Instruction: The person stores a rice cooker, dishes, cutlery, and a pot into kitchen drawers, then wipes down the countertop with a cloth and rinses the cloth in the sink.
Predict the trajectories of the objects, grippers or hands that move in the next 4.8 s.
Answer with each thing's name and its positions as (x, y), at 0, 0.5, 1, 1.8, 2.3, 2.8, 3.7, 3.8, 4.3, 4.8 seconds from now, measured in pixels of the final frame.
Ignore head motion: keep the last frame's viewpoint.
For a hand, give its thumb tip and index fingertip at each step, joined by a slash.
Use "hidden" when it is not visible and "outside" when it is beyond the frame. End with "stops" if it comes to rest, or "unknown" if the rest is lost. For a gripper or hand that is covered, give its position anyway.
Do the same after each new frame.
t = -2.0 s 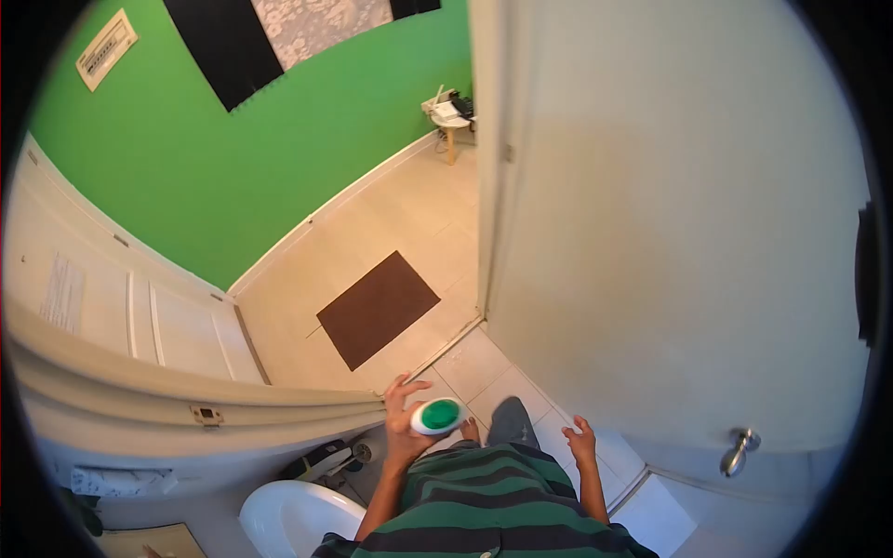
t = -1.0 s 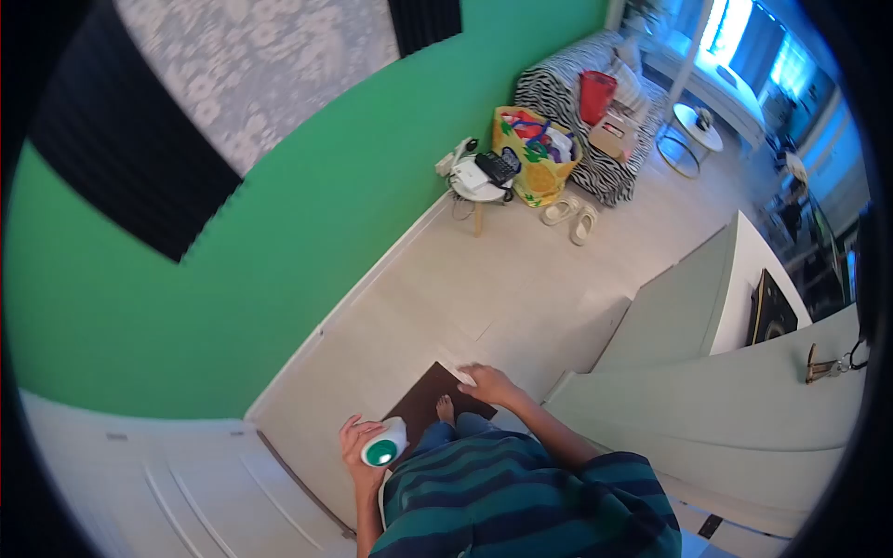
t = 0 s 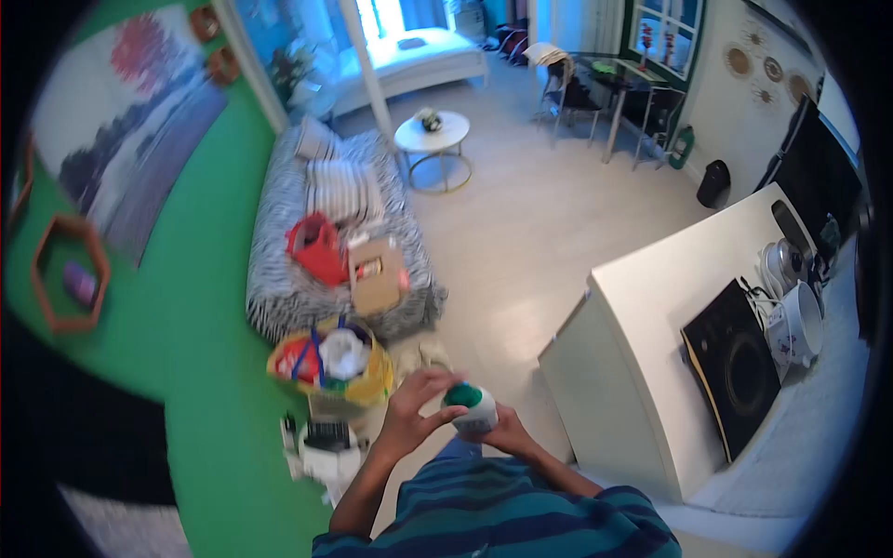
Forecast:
white Cif bottle with green cap: (470, 407) (535, 197) (529, 99) (617, 80) (675, 109) (718, 141) (796, 226) stops
green cloth: hidden (602, 67) (602, 67) (602, 67) hidden hidden (767, 220) stops
steel rice cooker lid with black knob: (788, 264) (788, 264) (788, 264) (788, 264) (788, 264) (788, 264) (788, 264) (788, 264) (792, 294) (806, 249)
metal inner pot of rice cooker: (772, 268) (772, 268) (772, 268) (772, 268) (772, 268) (772, 268) (772, 268) (772, 268) (772, 268) (786, 281)
left hand: (464, 416)/(461, 382) (522, 169)/(538, 161) (519, 82)/(530, 73) (609, 67)/(609, 68) (631, 81)/(629, 75) unknown
right hand: (464, 437)/(465, 407) (517, 230)/(527, 220) (516, 123)/(522, 121) (607, 79)/(614, 81) (666, 104)/(674, 112) unknown

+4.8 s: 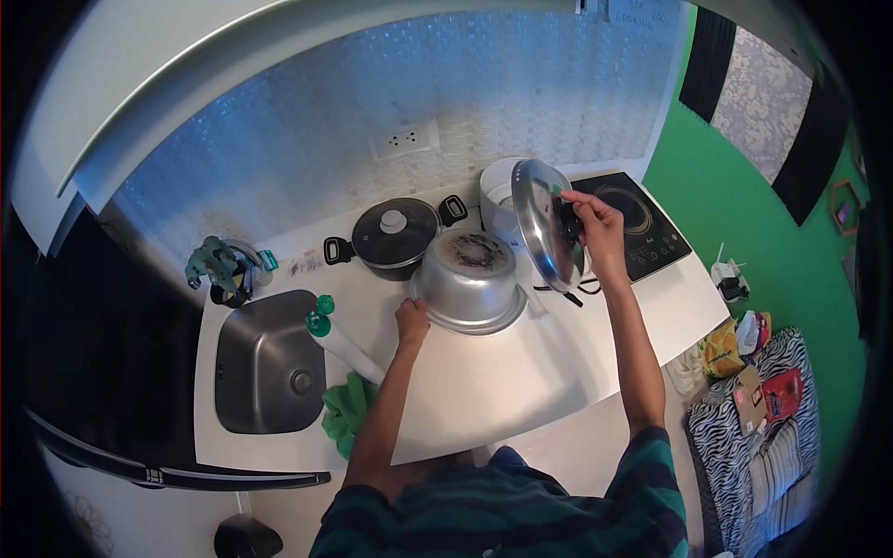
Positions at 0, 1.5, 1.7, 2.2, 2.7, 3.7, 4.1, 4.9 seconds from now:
steel rice cooker lid with black knob: (546, 226) (480, 381) (474, 379) (472, 345) (527, 162) (551, 178) stops
metal inner pot of rice cooker: (469, 280) (508, 423) (491, 429) (502, 357) (543, 200) hidden hidden hidden
white floral rice cooker: (502, 199) (502, 199) (502, 199) (531, 202) (555, 218) stops
white power cord: (571, 259) (571, 259) (571, 259) (571, 259) (597, 208) (709, 197) (654, 213) (549, 154)
left hand: (418, 297)/(421, 309) (445, 436)/(434, 437) (419, 409)/(416, 411) (415, 370)/(420, 361) (498, 167)/(490, 179) (635, 241)/(624, 221) (535, 238)/(511, 207) (436, 208)/(433, 235)
right hand: (577, 203)/(564, 196) (475, 375)/(462, 376) (467, 377)/(453, 370) (558, 237)/(574, 208) (596, 208)/(590, 206) (746, 117)/(730, 102) (694, 101)/(686, 100) (521, 145)/(524, 142)

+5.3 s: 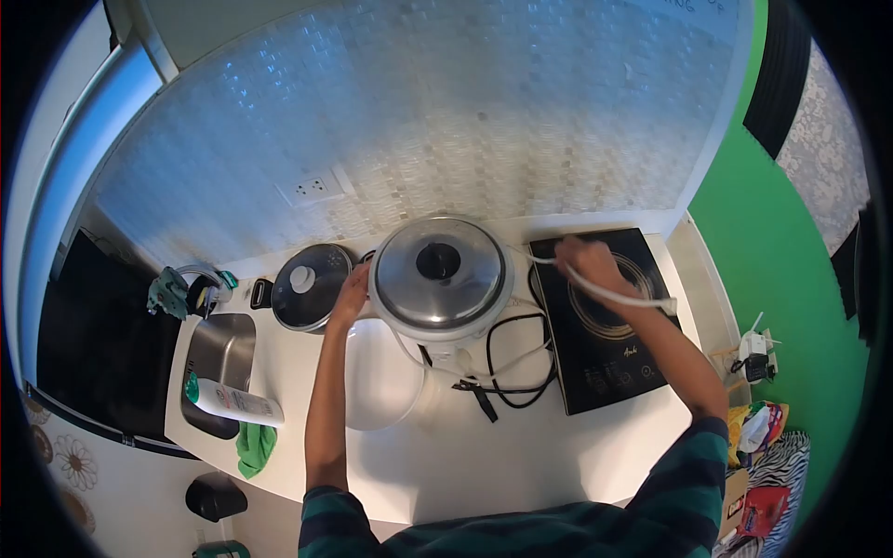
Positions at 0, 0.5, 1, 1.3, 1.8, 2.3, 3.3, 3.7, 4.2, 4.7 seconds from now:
steel rice cooker lid with black knob: (438, 272) (438, 272) (438, 272) (438, 272) (438, 272) (451, 281) (423, 528) (426, 440) (412, 496) (413, 489)
white floral rice cooker: (444, 321) (444, 321) (444, 321) (444, 321) (444, 321) (454, 346) (437, 551) (440, 481) (418, 528) (424, 521)
white power cord: (593, 286) (518, 443) (521, 482) (509, 423) (382, 352) (360, 269) outside (515, 529) outside outside
shallow kitchen drawer: hidden hidden hidden hidden hidden hidden outside outside (534, 519) (540, 542)
left hand: (368, 263)/(379, 268) (390, 345)/(364, 323) (472, 411)/(472, 391) (452, 409)/(448, 403) (362, 283)/(376, 309) (372, 272)/(365, 287) (362, 528)/(358, 508) (361, 462)/(359, 435) (369, 504)/(331, 471) (377, 491)/(330, 468)
right hand: (561, 264)/(563, 261) (468, 406)/(472, 397) (456, 448)/(445, 422) (461, 465)/(469, 456) (471, 239)/(480, 223) (539, 271)/(515, 269) (507, 528)/(500, 494) (547, 546)/(545, 536) (549, 512)/(557, 494) (533, 546)/(552, 527)

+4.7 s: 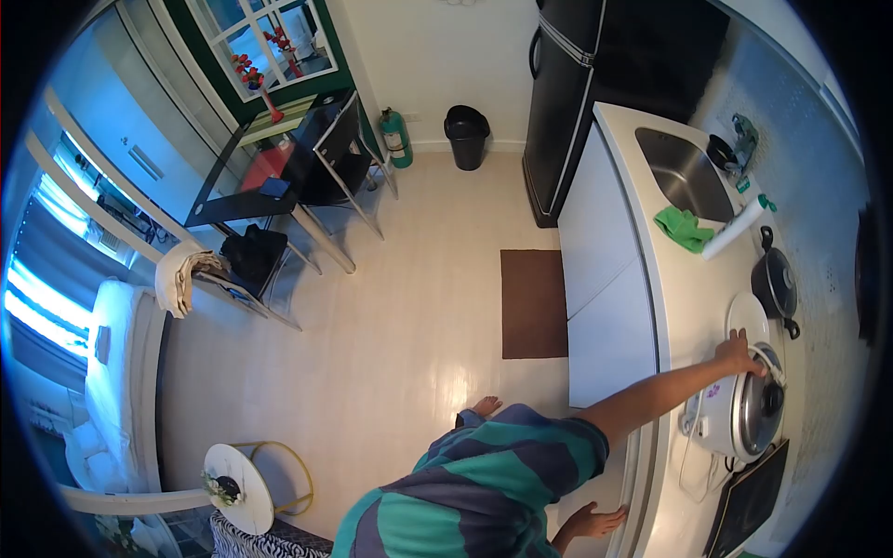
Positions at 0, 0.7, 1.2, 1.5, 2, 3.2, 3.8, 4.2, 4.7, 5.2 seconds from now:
steel rice cooker lid with black knob: (762, 402) (757, 401) (757, 398) (757, 396) (761, 398) (762, 405) (739, 346) (770, 283) (752, 298) (748, 379)
white floral rice cooker: (721, 412) (715, 410) (716, 408) (716, 407) (727, 406) (726, 419) (703, 389) (705, 332) (702, 345) (712, 413)
white power cord: (694, 477) hidden hidden hidden (686, 474) (685, 468) (681, 466) (685, 445) (680, 453) (674, 465)
shallow kitchen drawer: (621, 502) (618, 475) (620, 478) (615, 476) (615, 495) (623, 504) hidden hidden hidden hidden
left hand: (757, 377)/(736, 327) (757, 379)/(740, 338) (756, 377)/(740, 339) (757, 376)/(741, 340) (759, 383)/(753, 345) (765, 373)/(747, 352) (750, 320)/(745, 306) (743, 306)/(745, 283) (745, 295)/(745, 279) (760, 345)/(750, 329)
right hand: (603, 497)/(627, 507) (719, 499)/(719, 496) (697, 489)/(694, 490) (588, 484)/(620, 481) (586, 490)/(602, 495) (583, 540)/(624, 531) (613, 513)/(631, 523) (556, 485)/(562, 482) (543, 486)/(561, 484) (502, 479)/(512, 476)

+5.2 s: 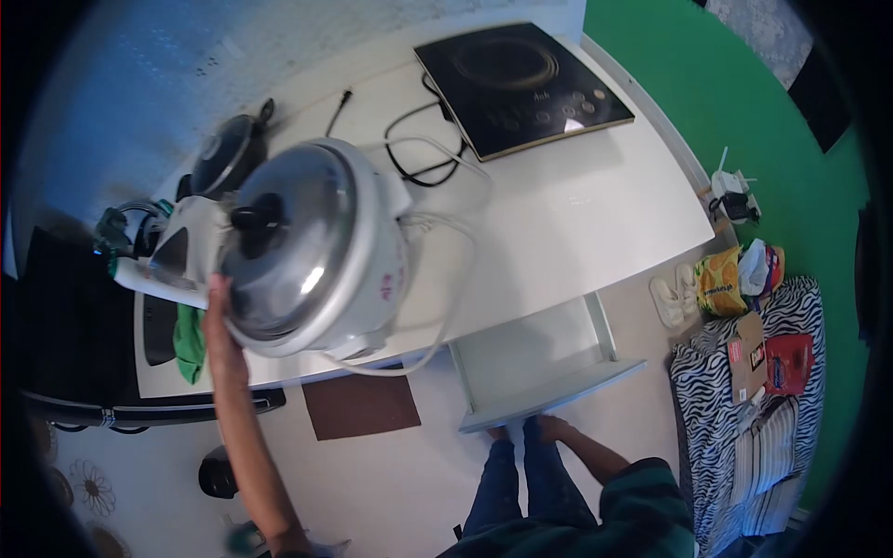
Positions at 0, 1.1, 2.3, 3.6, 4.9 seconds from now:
steel rice cooker lid with black knob: (283, 240) (343, 550) (553, 342) (499, 368) (536, 360)
white floral rice cooker: (356, 272) (393, 538) (540, 348) (491, 367) (525, 360)
white power cord: (446, 314) (470, 397) (522, 329) (536, 321) hidden
left hand: (209, 283)/(219, 272) outside (523, 347)/(503, 339) (458, 372)/(458, 372) (499, 372)/(483, 356)
right hand: (536, 438)/(532, 421) (438, 442)/(439, 413) (578, 330)/(567, 326) (533, 313)/(537, 306) (548, 319)/(550, 314)

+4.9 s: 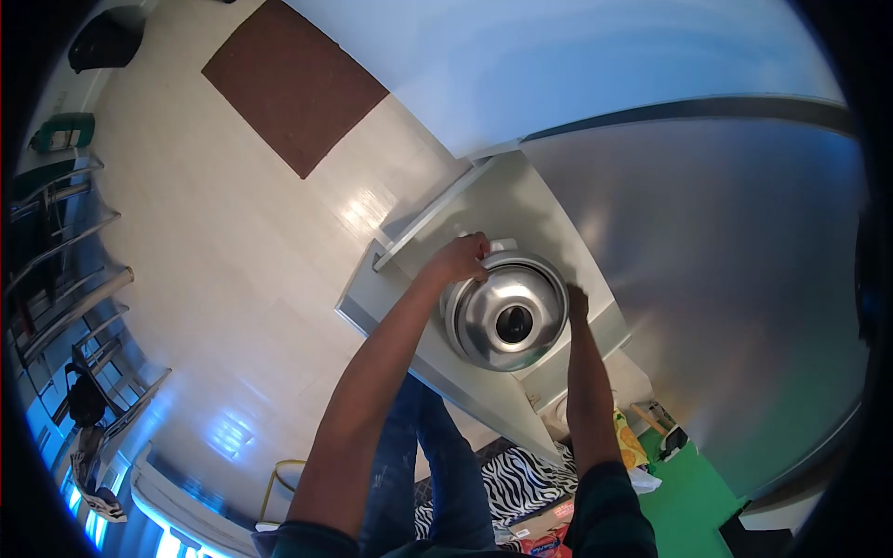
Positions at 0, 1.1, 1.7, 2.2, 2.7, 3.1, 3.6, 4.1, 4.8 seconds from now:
steel rice cooker lid with black knob: (509, 317) (483, 275) (478, 282) stops
white floral rice cooker: (505, 303) (478, 274) (466, 268) stops
left hand: (478, 281)/(487, 234) (480, 262)/(484, 201) (478, 253)/(462, 189) (331, 533)/(295, 494) (148, 471)/(155, 459) (52, 374)/(57, 373) unknown
right hand: (556, 291)/(561, 290) (522, 277)/(539, 285) (552, 242)/(556, 244) (401, 491)/(392, 476) (144, 398)/(156, 374) (73, 228)/(90, 217) unknown

